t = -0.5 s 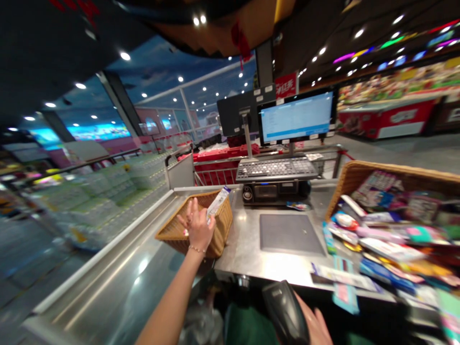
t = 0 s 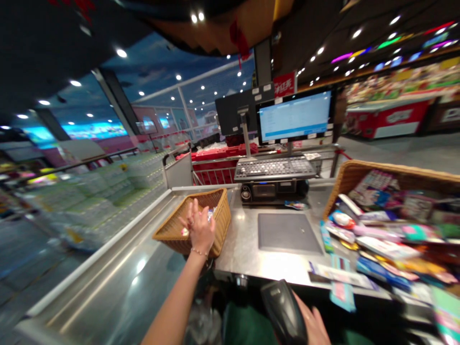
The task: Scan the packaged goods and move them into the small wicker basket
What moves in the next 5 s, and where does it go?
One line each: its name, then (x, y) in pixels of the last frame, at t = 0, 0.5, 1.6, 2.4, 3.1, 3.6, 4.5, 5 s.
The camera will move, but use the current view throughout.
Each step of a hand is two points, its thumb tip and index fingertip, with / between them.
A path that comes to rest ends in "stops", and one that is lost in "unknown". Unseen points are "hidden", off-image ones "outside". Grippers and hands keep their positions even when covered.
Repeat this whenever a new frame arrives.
black handheld barcode scanner: hidden hidden (308, 320) (328, 329) (339, 333) (341, 335) (337, 333) (333, 333)
long white package with purple end: (341, 275) (341, 275) (341, 275) (341, 275) (341, 275) (348, 278) (330, 265) (304, 252)
left hand: (210, 216)/(209, 208) (230, 221)/(229, 214) (286, 243)/(287, 233) (319, 260)/(319, 248) (340, 282)/(333, 266) (338, 277)/(336, 269) (322, 267)/(320, 262) (297, 255)/(297, 250)

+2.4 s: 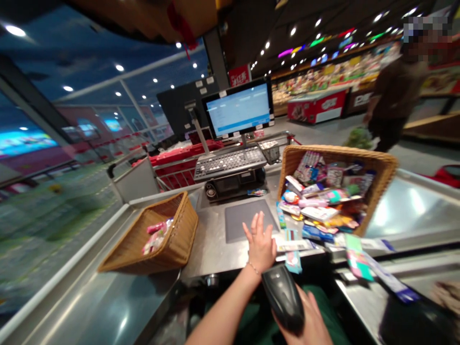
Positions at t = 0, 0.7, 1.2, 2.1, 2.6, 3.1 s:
long white package with purple end: (293, 245) (293, 245) (298, 246) (285, 239) (265, 235) (252, 235)
left hand: (273, 239)/(273, 229) (291, 252)/(286, 240) (289, 248)/(288, 242) (277, 244)/(276, 240) (257, 240)/(257, 235) (243, 241)/(243, 236)
right hand: (278, 307)/(278, 282) (284, 306)/(285, 282) (286, 306)/(288, 281) (284, 305)/(284, 280) (281, 307)/(281, 283) (280, 308)/(278, 284)

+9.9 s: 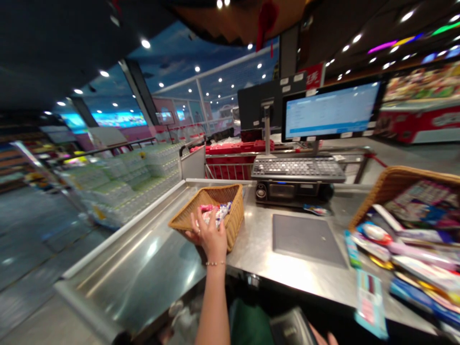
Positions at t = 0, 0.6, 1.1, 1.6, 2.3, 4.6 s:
light blue flat packet: (370, 302) (370, 302) (370, 302) (370, 302) (370, 302) (363, 286)
left hand: (219, 220)/(216, 210) (229, 223)/(227, 215) (244, 229)/(241, 222) (271, 244)/(269, 234) (317, 276)/(319, 263) (350, 295)/(341, 276)

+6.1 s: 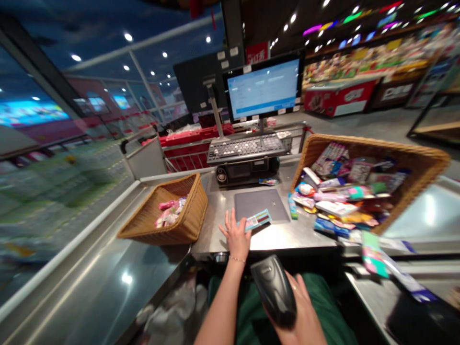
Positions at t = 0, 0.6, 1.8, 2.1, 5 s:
black handheld barcode scanner: (273, 289) (273, 289) (260, 289) (254, 293) hidden
light blue flat packet: (257, 220) (248, 218) (238, 209) (233, 206) (177, 205)
left hand: (248, 231)/(247, 223) (240, 228)/(239, 220) (230, 222)/(227, 213) (225, 218)/(222, 210) (186, 212)/(177, 204)
right hand: (270, 303)/(269, 272) (269, 302)/(268, 274) (261, 303)/(257, 273) (260, 308)/(251, 275) unknown

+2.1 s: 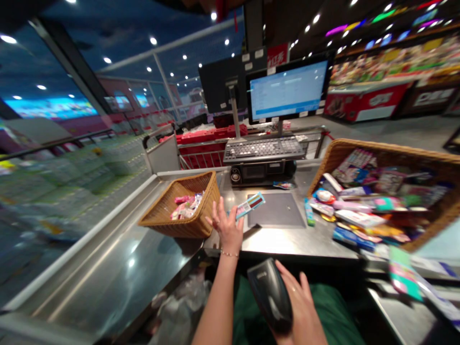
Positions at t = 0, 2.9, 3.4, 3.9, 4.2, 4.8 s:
black handheld barcode scanner: (270, 294) hidden hidden (261, 286) (262, 285) (266, 285)
light blue flat packet: (249, 205) (195, 199) (195, 199) hidden hidden hidden
left hand: (240, 216)/(237, 208) (203, 207)/(195, 198) (212, 209)/(204, 200) (224, 212)/(217, 203) (228, 213)/(222, 204) (234, 215)/(228, 204)

